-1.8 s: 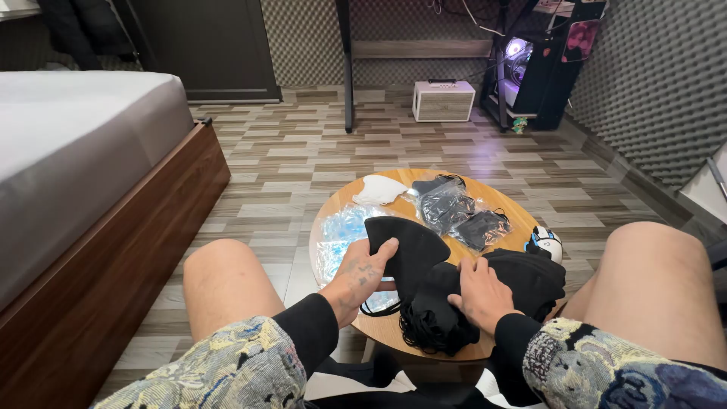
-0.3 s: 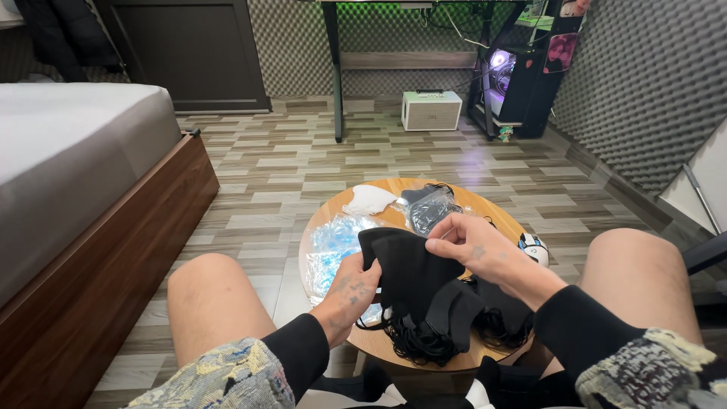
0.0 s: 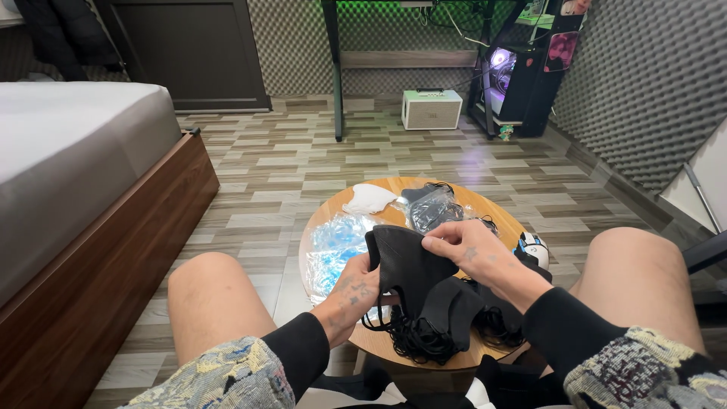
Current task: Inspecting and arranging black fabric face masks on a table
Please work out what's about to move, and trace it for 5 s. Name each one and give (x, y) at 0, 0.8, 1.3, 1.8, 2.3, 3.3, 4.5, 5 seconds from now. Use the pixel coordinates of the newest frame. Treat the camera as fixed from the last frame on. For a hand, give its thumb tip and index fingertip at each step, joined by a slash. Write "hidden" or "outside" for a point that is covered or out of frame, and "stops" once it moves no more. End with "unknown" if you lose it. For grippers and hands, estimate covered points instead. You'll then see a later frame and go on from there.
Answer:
stack of black face masks: (407, 259) (413, 266) (414, 268) (393, 258) (390, 259) (383, 260) (407, 262) (415, 267)
black fabric face mask: hidden hidden hidden (429, 302) (429, 302) (443, 291) (410, 266) hidden
left hand: (410, 243)/(410, 272) (374, 217)/(385, 219) (421, 248)/(417, 267) (382, 246)/(387, 260) (378, 249)/(380, 259) (372, 249)/(373, 260) (388, 240)/(405, 261) (368, 215)/(383, 220)
right hand: (424, 245)/(424, 244) (432, 239)/(423, 254) (424, 240)/(421, 255) (439, 284)/(446, 278) (448, 306)/(459, 285) (473, 282)/(470, 276) (436, 254)/(433, 254) (439, 239)/(426, 237)

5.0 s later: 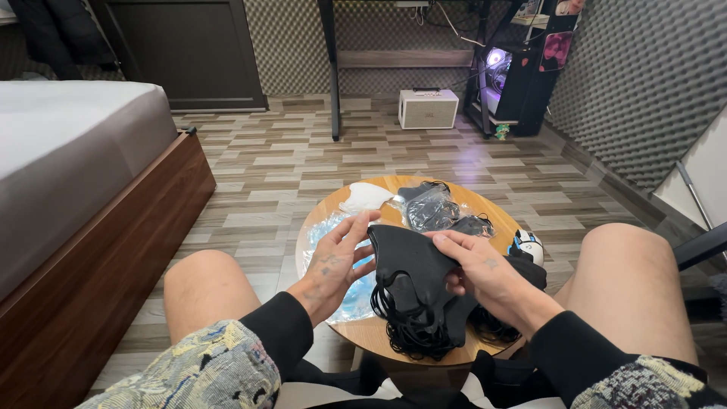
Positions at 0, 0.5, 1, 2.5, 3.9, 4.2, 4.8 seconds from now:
stack of black face masks: (411, 264) (412, 262) (381, 245) (380, 247) (366, 264) (366, 266) (360, 268)
white and blue computer mouse: (527, 247) (527, 247) (527, 247) (541, 227) (517, 243) stops
left hand: (364, 211)/(379, 217) (398, 224)/(406, 249) (369, 234)/(374, 250) (366, 240)/(376, 252) (354, 256)/(366, 269) (353, 260)/(363, 271) (347, 261)/(358, 274)
right hand: (435, 235)/(423, 234) (432, 235)/(419, 233) (438, 259)/(438, 263) (531, 238)/(561, 224) (510, 250)/(545, 245) stops

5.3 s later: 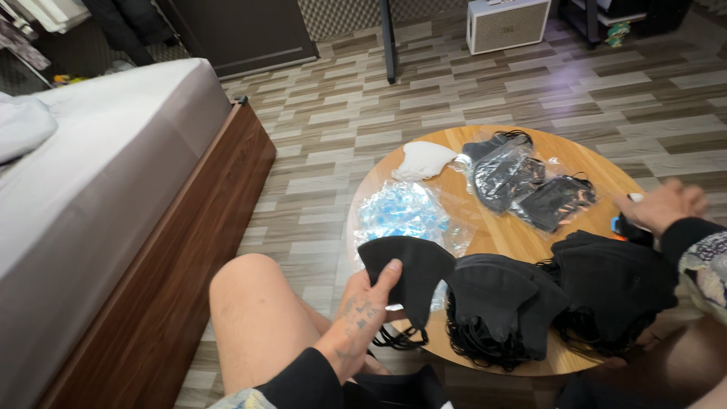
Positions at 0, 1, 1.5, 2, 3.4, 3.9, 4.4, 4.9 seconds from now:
stack of black face masks: (413, 268) (406, 269) (414, 262) (443, 267) (463, 275) (414, 248) (412, 253) (411, 255)
black fabric face mask: (495, 291) (467, 372) outside outside hidden hidden hidden hidden
black fabric face mask: hidden hidden hidden hidden hidden (491, 293) (493, 293) (527, 282)
left hand: (396, 263)/(412, 277) (390, 259)/(400, 270) (398, 255)/(405, 263) (453, 268)/(458, 288) (462, 269)/(466, 286) (398, 243)/(405, 253) stops
right hand: (615, 197)/(677, 191) (489, 283)/(500, 274) (550, 288)/(543, 268) (479, 253)/(488, 237) (474, 236)/(473, 249) (512, 280)/(520, 253) (521, 282)/(533, 277) (557, 249)/(553, 244)

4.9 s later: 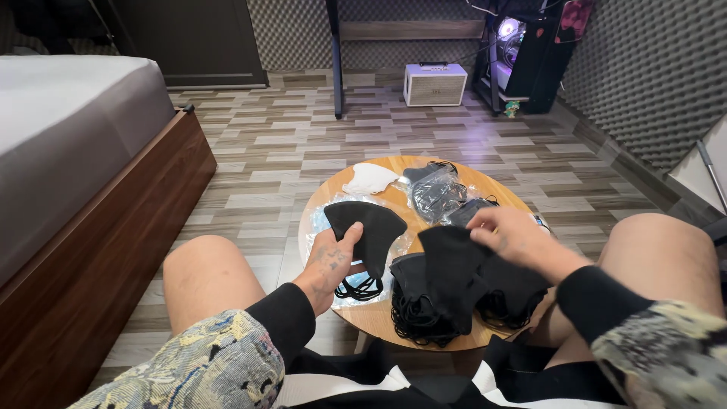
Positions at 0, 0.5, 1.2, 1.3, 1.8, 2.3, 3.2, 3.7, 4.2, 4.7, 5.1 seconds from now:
stack of black face masks: (370, 228) (393, 225) (410, 234) (412, 237) (411, 242) (385, 230) (382, 234) (382, 234) (371, 230) (386, 219) (405, 230)
black fabric face mask: (454, 261) (407, 234) (412, 238) hidden hidden hidden hidden hidden hidden hidden hidden
black fabric face mask: hidden hidden hidden hidden hidden (428, 279) (440, 283) (442, 286) (458, 255) (402, 235) (408, 233)
left hand: (360, 217)/(362, 232) (399, 221)/(401, 240) (397, 201)/(408, 234) (384, 185)/(395, 208) (389, 178)/(396, 202) (374, 225)/(375, 238) (368, 231)/(372, 243) (369, 229)/(373, 241) (359, 224)/(359, 234) (390, 218)/(393, 235) (385, 190)/(401, 224)
right hand: (475, 235)/(472, 233) (432, 217)/(431, 211) (426, 210)/(419, 215) (430, 210)/(422, 220) (426, 215)/(417, 225) (438, 268)/(447, 257) (465, 274)/(470, 273) (473, 268)/(471, 262) (480, 229)/(471, 227) (416, 217)/(413, 195) (419, 216)/(418, 202)

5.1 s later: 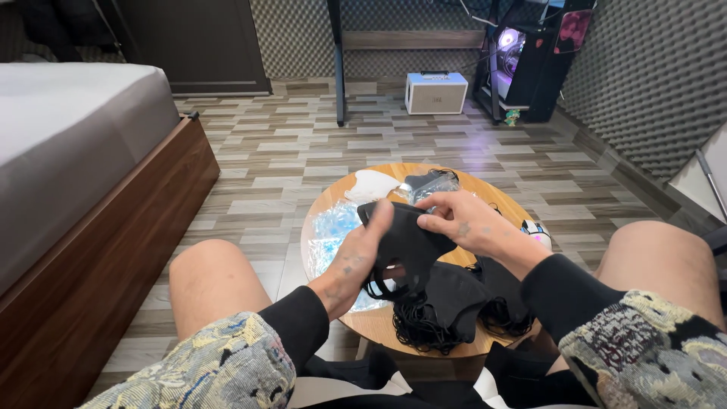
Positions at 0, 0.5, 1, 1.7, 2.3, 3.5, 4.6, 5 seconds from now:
stack of black face masks: (407, 236) (410, 226) (415, 238) (380, 229) (382, 233) (395, 231) (415, 248) (420, 245)
black fabric face mask: hidden hidden hidden (430, 287) (437, 277) (418, 261) hidden hidden
left hand: (388, 197)/(403, 231) (378, 181)/(403, 209) (381, 192)/(391, 198) (372, 217)/(370, 231) (374, 221)/(370, 232) (405, 228)/(405, 249) (384, 197)/(391, 201) (385, 193)/(395, 200)
right hand: (421, 223)/(420, 209) (433, 195)/(424, 189) (428, 211)/(419, 218) (448, 281)/(457, 262) (461, 274)/(469, 270) (429, 238)/(433, 234) (439, 219)/(430, 226) (439, 220)/(434, 238)

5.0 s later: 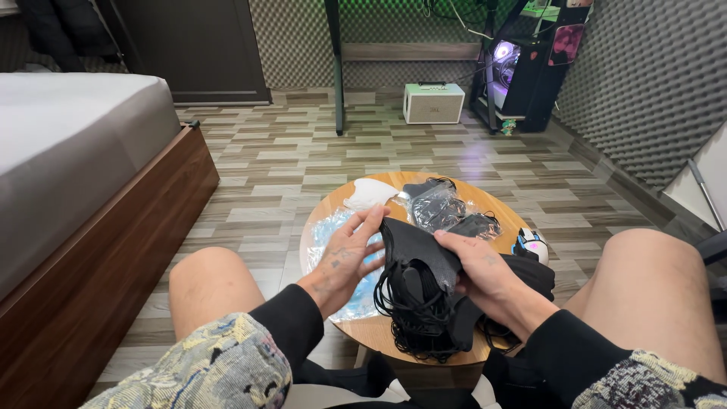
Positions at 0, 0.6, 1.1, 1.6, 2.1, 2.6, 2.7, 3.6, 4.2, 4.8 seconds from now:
stack of black face masks: (417, 256) (384, 239) (381, 239) (375, 238) (403, 240) (413, 251) (413, 253) (421, 250) (399, 236) (387, 244)
black fabric face mask: hidden (432, 291) (431, 291) (454, 270) (415, 252) (416, 256) hidden hidden hidden hidden
left hand: (382, 206)/(392, 212) (374, 232)/(373, 241) (371, 233)/(369, 240) (365, 231)/(354, 236) (415, 239)/(412, 254) (403, 229)/(408, 249) (404, 233)/(408, 251) (391, 203)/(399, 208) (391, 227)/(385, 239) (378, 235)/(368, 243)
right hand: (435, 232)/(430, 249) (445, 278)/(452, 271) (449, 294)/(459, 273) (475, 249)/(475, 251) (439, 239)/(439, 228) (434, 231)/(435, 234) (432, 226)/(432, 231) (438, 227)/(430, 222) (475, 251)/(462, 266) (448, 307)/(456, 280)

